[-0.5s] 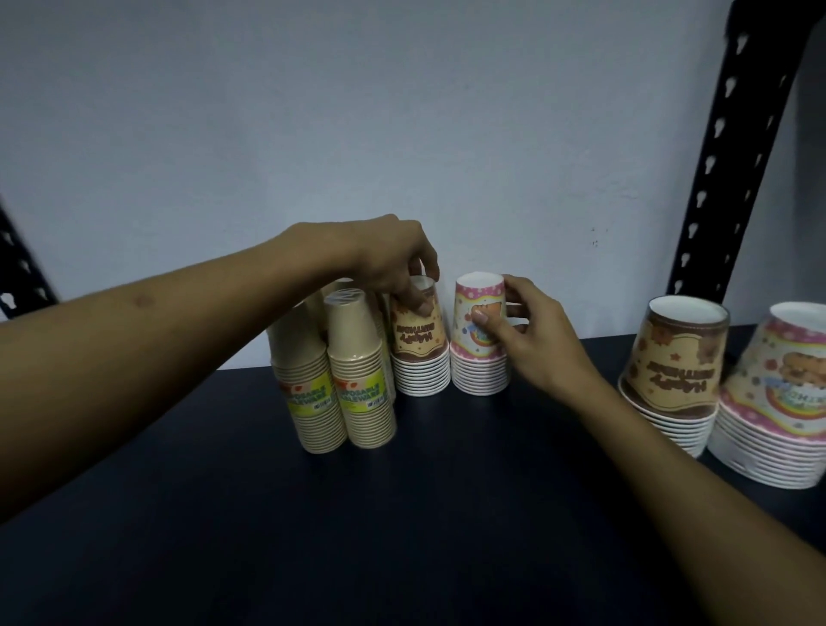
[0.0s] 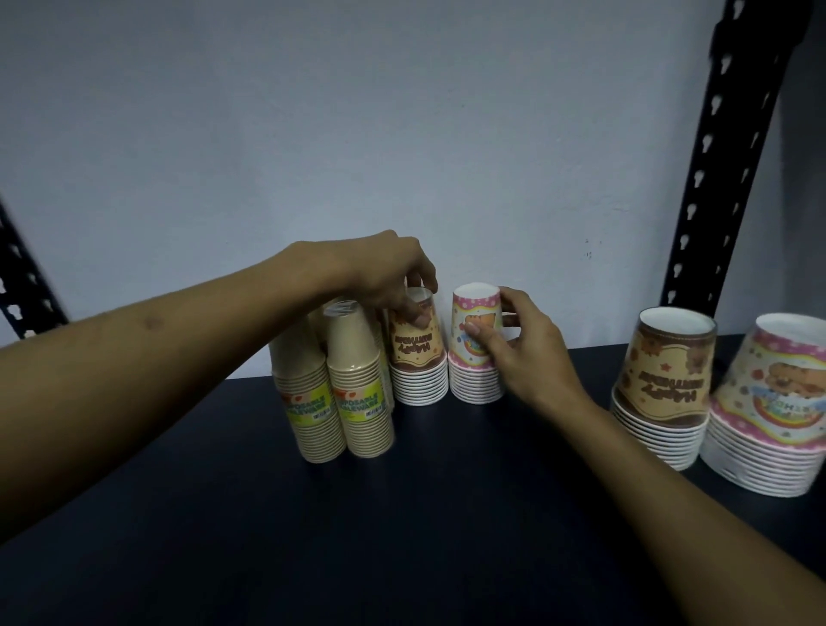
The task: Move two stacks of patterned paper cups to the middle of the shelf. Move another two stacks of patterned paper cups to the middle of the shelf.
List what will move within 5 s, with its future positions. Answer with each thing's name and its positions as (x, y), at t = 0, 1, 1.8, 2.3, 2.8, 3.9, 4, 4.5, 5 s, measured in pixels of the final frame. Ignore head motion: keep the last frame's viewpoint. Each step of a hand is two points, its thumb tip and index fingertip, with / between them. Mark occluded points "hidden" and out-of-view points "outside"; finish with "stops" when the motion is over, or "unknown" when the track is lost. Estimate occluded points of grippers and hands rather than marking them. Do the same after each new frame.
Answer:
brown Happy Birthday paper cup stack: (417, 348) (407, 364) (407, 364) (407, 364) (407, 364) (407, 364) (407, 364) hidden hidden
brown Happy Birthday paper cup stack: (665, 387) (665, 387) (656, 386) (578, 422) (445, 439) (446, 417) (440, 403) (428, 383) (420, 385)
pink bear-patterned paper cup stack: (774, 404) (774, 404) (766, 396) (682, 427) (542, 440) (526, 404) (525, 402) (515, 386) (496, 380)
left hand: (428, 319)/(435, 288) (531, 306)/(525, 245) (668, 449)/(622, 387) (588, 494)/(545, 422) (449, 522)/(433, 444) (477, 366)/(476, 309) (471, 354)/(468, 297) (452, 347)/(450, 296) (436, 343)/(430, 307)
right hand: (473, 321)/(490, 289) (518, 436)/(519, 412) (726, 461)/(816, 417) (658, 509)/(722, 454) (518, 529)/(578, 465) (510, 380)/(531, 341) (509, 377)/(529, 339) (502, 361)/(517, 324) (486, 350)/(490, 309)

